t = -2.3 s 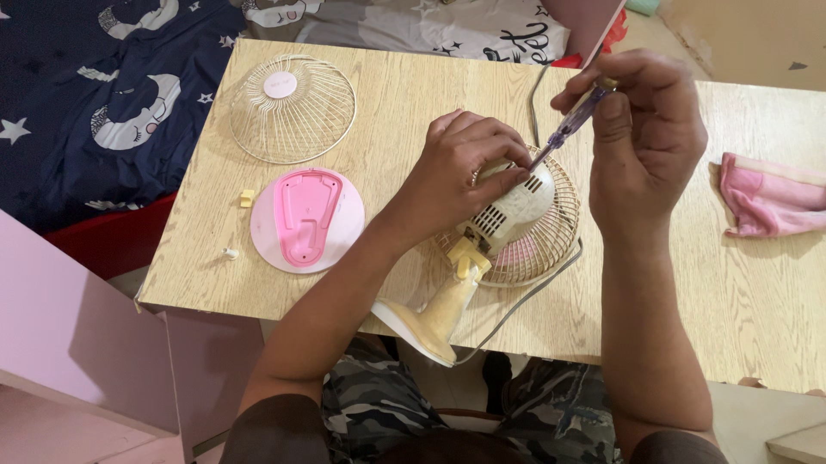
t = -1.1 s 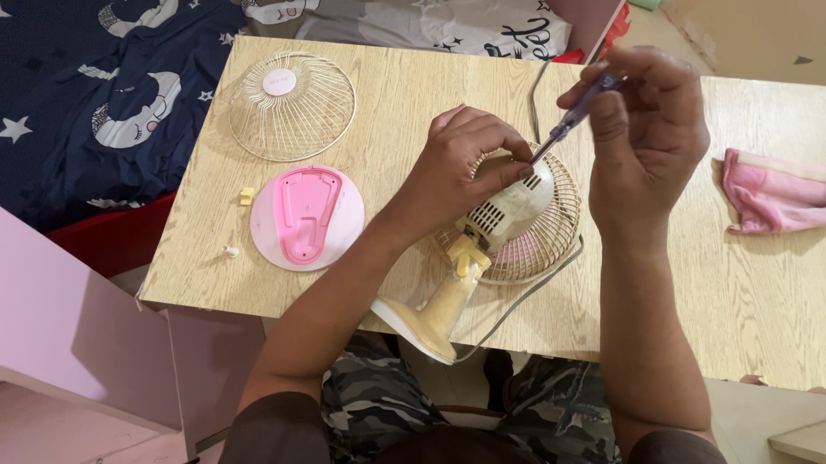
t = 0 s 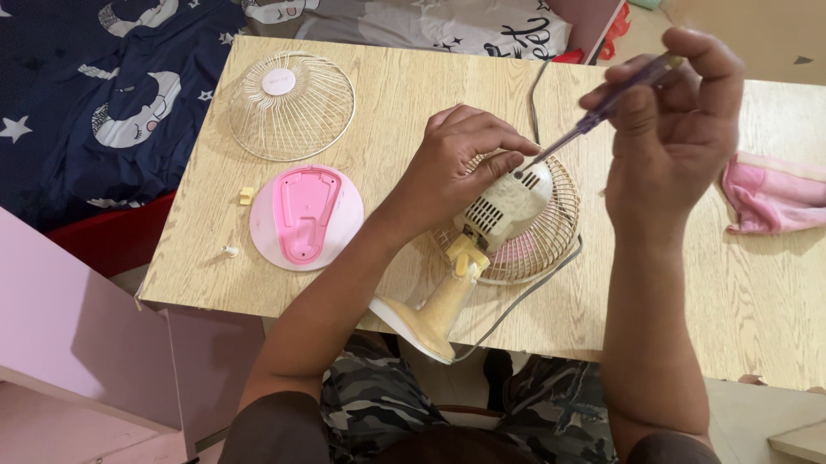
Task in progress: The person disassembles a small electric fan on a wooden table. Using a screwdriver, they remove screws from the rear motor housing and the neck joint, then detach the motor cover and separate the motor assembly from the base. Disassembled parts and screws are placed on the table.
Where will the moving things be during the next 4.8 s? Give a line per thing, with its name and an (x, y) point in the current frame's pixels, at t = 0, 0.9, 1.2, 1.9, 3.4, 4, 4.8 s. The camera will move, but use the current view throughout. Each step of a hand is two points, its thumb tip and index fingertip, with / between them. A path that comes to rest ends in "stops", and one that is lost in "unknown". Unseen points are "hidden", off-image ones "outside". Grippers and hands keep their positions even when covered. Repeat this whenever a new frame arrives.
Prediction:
purple translucent screwdriver: (596, 116) (590, 115) (587, 117) (592, 115) (613, 238) (632, 247) (585, 272)
cream vented motor cover: (507, 202) (515, 199) (515, 198) (515, 198) (517, 187) (526, 188) (514, 249)
fan motor with rear wire grille: (516, 223) (520, 220) (520, 219) (519, 219) (521, 205) (516, 211) (503, 194)
yellowed plastic fan stand: (435, 309) (435, 309) (435, 309) (435, 309) (447, 297) (445, 302) (446, 295)
left hand: (522, 165)/(528, 154) (506, 167)/(526, 154) (505, 167)/(526, 155) (507, 168)/(527, 155) (495, 250)/(522, 127) (502, 240)/(532, 122) (511, 330)/(495, 170)
right hand: (627, 90)/(665, 52) (633, 85)/(651, 54) (630, 85)/(647, 54) (637, 84)/(654, 53) (638, 246)/(655, 241) (670, 251)/(682, 249) (506, 315)/(559, 190)

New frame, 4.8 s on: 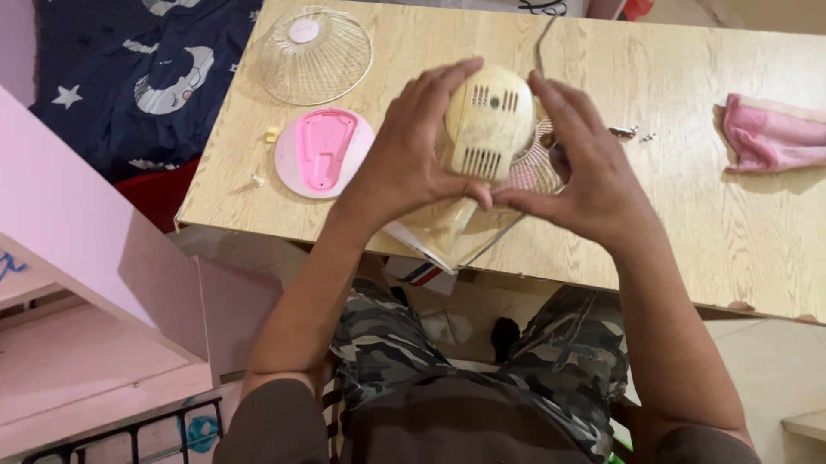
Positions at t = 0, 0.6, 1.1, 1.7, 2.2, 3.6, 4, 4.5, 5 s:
purple translucent screwdriver: (559, 156) hidden hidden (420, 60) (454, 22) (602, 134) (621, 65) (568, 99) (569, 108)
cream vented motor cover: (490, 122) (393, 114) (376, 58) (385, 73) (382, 75) (394, 60) stops
fan motor with rear wire grille: (523, 165) (523, 165) (523, 165) (523, 165) (523, 165) (523, 165) (508, 103) (510, 109) (505, 114)
left hand: (495, 220)/(478, 63) (409, 183)/(378, 56) (384, 115)/(369, 21) (390, 120)/(378, 41) (395, 119)/(362, 26) (487, 179)/(490, 159) (501, 93)/(512, 71) (502, 121)/(512, 87) (494, 158)/(468, 151)
right hand: (492, 210)/(532, 72) (419, 180)/(419, 55) (392, 101)/(398, 17) (407, 101)/(405, 45) (431, 51)/(434, 11) (572, 129)/(574, 102) (673, 11)/(640, 25) (611, 51)/(583, 68) (608, 55)/(589, 76)

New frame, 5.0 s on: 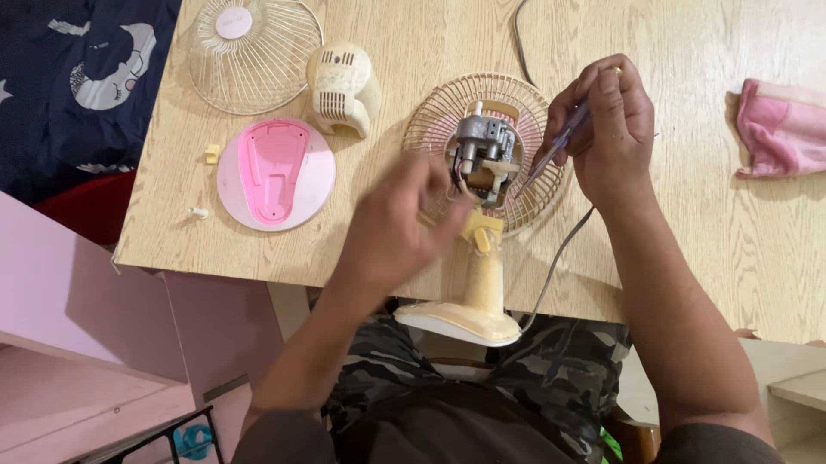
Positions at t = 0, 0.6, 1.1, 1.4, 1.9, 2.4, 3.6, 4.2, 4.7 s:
purple translucent screwdriver: (563, 138) (558, 143) (561, 139) (560, 139) (552, 149) (549, 154) (551, 152) (548, 149) (550, 145)
yellowed plastic fan stand: (481, 286) (492, 280) (476, 280) (480, 295) (484, 295) (477, 302) (478, 300) (485, 297) (458, 305)
white plastic gear with metal link: (499, 169) (499, 169) (504, 154) (510, 174) (523, 181) (534, 197) (548, 208) (547, 203) (531, 217)
left hand: (474, 207)/(445, 193) (480, 337)/(490, 237) (476, 333)/(468, 246) (474, 351)/(474, 267) (452, 342)/(464, 287) (455, 342)/(472, 288) (434, 349)/(478, 321) (507, 292)/(454, 220) (477, 295)/(448, 217)
right hand: (611, 76)/(587, 98) (583, 74)/(562, 101) (590, 73)/(565, 96) (579, 76)/(562, 102) (565, 84)/(553, 109) (562, 88)/(549, 113) (564, 85)/(551, 109) (563, 85)/(550, 106) (567, 82)/(552, 102)

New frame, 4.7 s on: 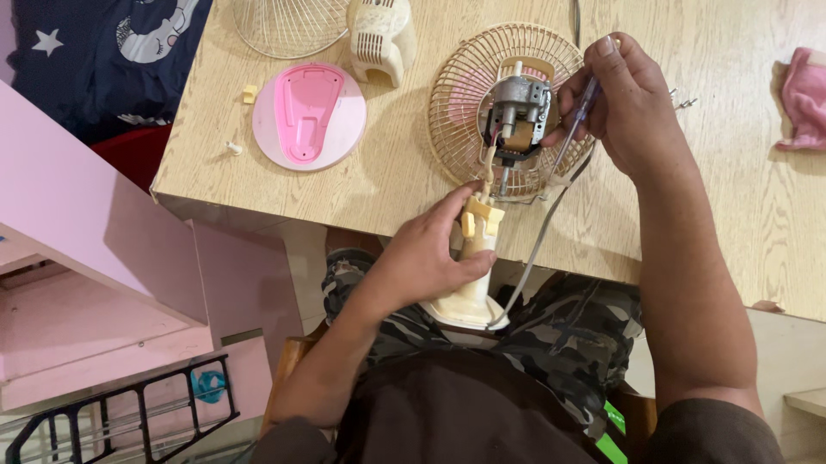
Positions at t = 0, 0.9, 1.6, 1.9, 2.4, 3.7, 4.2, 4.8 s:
purple translucent screwdriver: (581, 111) (584, 107) (587, 106) (600, 98) (633, 85) (580, 175) (577, 166) (576, 163)
yellowed plastic fan stand: (472, 268) (405, 209) (405, 136) (404, 132) (406, 147) (413, 162) (411, 156) (413, 154)
white plastic gear with metal link: (555, 184) (534, 181) (532, 183) (528, 188) (531, 193) (550, 187) stops
left hand: (493, 258)/(469, 181) (433, 216)/(452, 128) (426, 184)/(463, 122) (419, 172)/(467, 125) (426, 174)/(473, 127) (503, 229)/(500, 206) (473, 176)/(456, 141) (465, 172)/(453, 132)
right hand: (606, 43)/(587, 66) (616, 39)/(595, 63) (630, 32)/(602, 60) (643, 30)/(613, 55) (689, 15)/(661, 47) (617, 181)/(624, 169) (610, 177)/(613, 166) (605, 168)/(609, 155)

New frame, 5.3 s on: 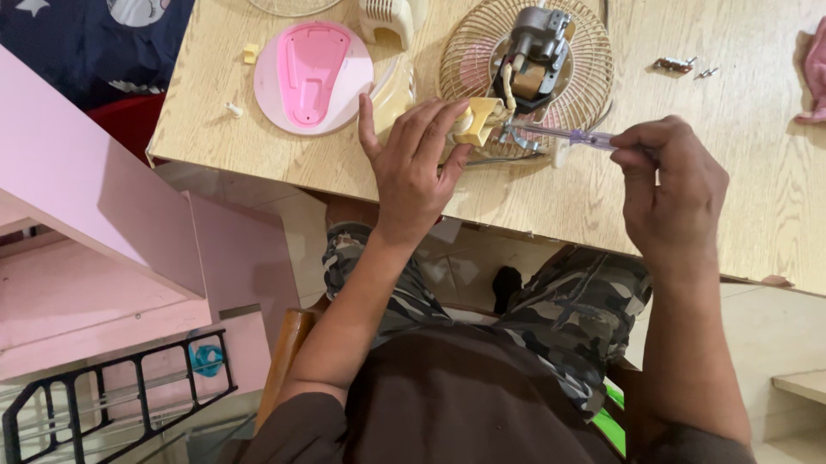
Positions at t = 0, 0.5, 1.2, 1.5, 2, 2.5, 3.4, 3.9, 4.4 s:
yellowed plastic fan stand: (419, 122) (419, 122) (416, 125) (416, 125) (403, 153) stops
left hand: (472, 145)/(463, 102) (471, 146)/(462, 101) (468, 143)/(461, 101) (473, 143)/(462, 98) (588, 197)/(590, 144) (611, 161)/(618, 112) (613, 155)/(613, 120) (605, 149)/(607, 116) (598, 147)/(601, 113)
right hand: (624, 138)/(635, 146) (628, 135)/(650, 119) (657, 129)/(666, 90) (667, 136)/(665, 130) (645, 132)/(658, 135) (628, 145)/(651, 125) (634, 131)/(640, 126) (632, 143)/(646, 126) (631, 140)/(642, 129)

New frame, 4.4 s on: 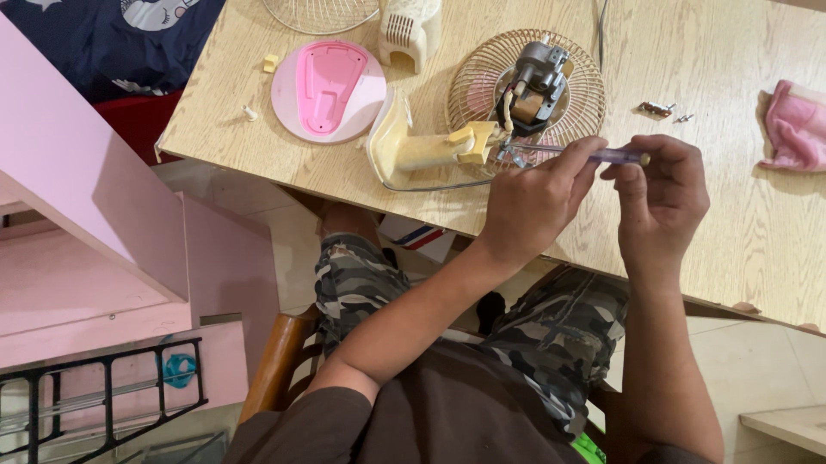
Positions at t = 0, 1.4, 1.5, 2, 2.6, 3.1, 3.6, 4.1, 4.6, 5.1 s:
purple translucent screwdriver: (577, 152) (581, 150) (579, 150) (588, 152) (593, 148) (688, 194) (584, 211) (559, 217) (635, 210) (731, 184)
white plastic gear with metal link: (564, 167) (564, 167) (564, 167) (564, 167) (564, 167) (564, 167) (491, 208) (489, 207) (550, 212) (645, 184)
left hand: (598, 165)/(602, 136) (593, 168)/(596, 132) (593, 169)/(599, 133) (582, 167)/(597, 131) (464, 190)/(480, 176) (469, 237)/(480, 214) (494, 233)/(476, 195) (489, 228)/(481, 192) (537, 230)/(537, 216) (632, 200)/(632, 189)
right hand: (626, 162)/(636, 153) (623, 162)/(628, 162) (620, 162)/(627, 161) (620, 159)/(639, 153) (641, 154)/(657, 151) (723, 171)/(721, 164) (528, 211)/(539, 202) (534, 209)/(544, 203) (593, 203)/(604, 196) (690, 177)/(706, 173)

